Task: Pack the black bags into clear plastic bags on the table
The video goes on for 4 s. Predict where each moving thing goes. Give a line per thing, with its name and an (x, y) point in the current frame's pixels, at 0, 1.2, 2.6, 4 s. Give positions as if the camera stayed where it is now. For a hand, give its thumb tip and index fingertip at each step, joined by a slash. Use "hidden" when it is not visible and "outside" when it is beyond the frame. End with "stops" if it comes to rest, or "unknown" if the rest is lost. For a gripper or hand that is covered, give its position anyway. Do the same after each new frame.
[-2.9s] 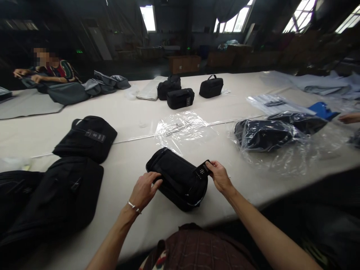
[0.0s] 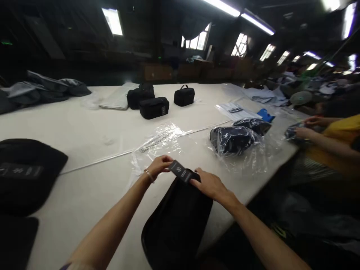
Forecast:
black toiletry bag with hang tag: (177, 224) (185, 229) (181, 220) (186, 216)
left hand: (178, 162)/(178, 163) (166, 193)/(167, 197) (176, 203)/(180, 188) (147, 190)/(158, 194)
right hand: (190, 181)/(193, 177) (199, 203)/(199, 199) (209, 192)/(207, 184) (208, 174)/(201, 184)

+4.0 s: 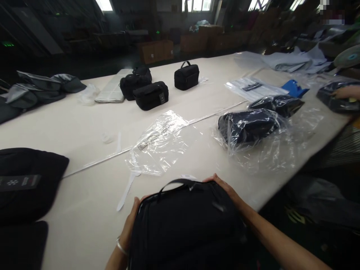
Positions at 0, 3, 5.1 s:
black toiletry bag with hang tag: (186, 229) (183, 194) (186, 214)
clear plastic bag: (162, 144) (155, 139) (168, 147)
left hand: (140, 198)/(156, 197) (164, 171)/(162, 166) (129, 167)/(130, 169)
right hand: (213, 176)/(205, 187) (211, 178)/(216, 182) (213, 151)/(216, 147)

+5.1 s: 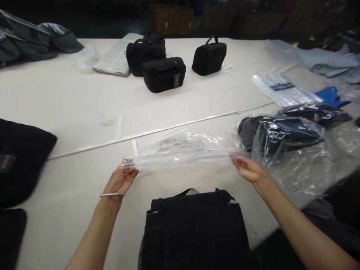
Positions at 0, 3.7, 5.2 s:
black toiletry bag with hang tag: (194, 232) (194, 232) (180, 162)
clear plastic bag: (184, 150) (190, 189) (181, 179)
left hand: (129, 161)/(130, 165) (155, 226)/(148, 248) unknown
right hand: (233, 159)/(237, 155) (237, 194)/(238, 194) (188, 184)/(187, 185)

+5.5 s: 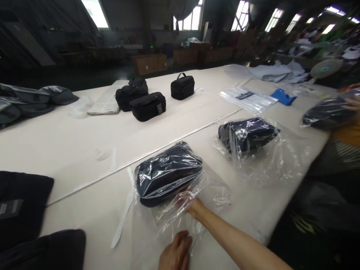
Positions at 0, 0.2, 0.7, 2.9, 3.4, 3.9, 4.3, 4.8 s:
black toiletry bag with hang tag: (168, 175) (168, 175) (171, 171) hidden hidden hidden (249, 169) (249, 169)
clear plastic bag: (173, 195) (186, 209) (209, 211) hidden hidden hidden hidden hidden
black toiletry bag with handle: (51, 253) (51, 253) (51, 253) (51, 253) (51, 253) outside (114, 262) outside
left hand: (181, 255)/(191, 241) (175, 227)/(182, 214) (171, 176)/(171, 163) unknown
right hand: (179, 194)/(179, 198) (197, 196)/(195, 195) (204, 200)/(197, 188) unknown

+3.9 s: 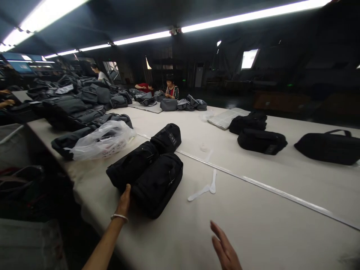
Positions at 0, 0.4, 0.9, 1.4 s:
black toiletry bag with handle: (157, 184) (187, 204) (187, 210) (190, 209)
left hand: (132, 184)/(139, 187) (181, 248)/(185, 240) (185, 176)/(189, 165) (193, 181)/(200, 182)
right hand: (211, 235)/(209, 220) (214, 223)/(214, 206) (212, 197)/(210, 184) (217, 187)/(221, 194)

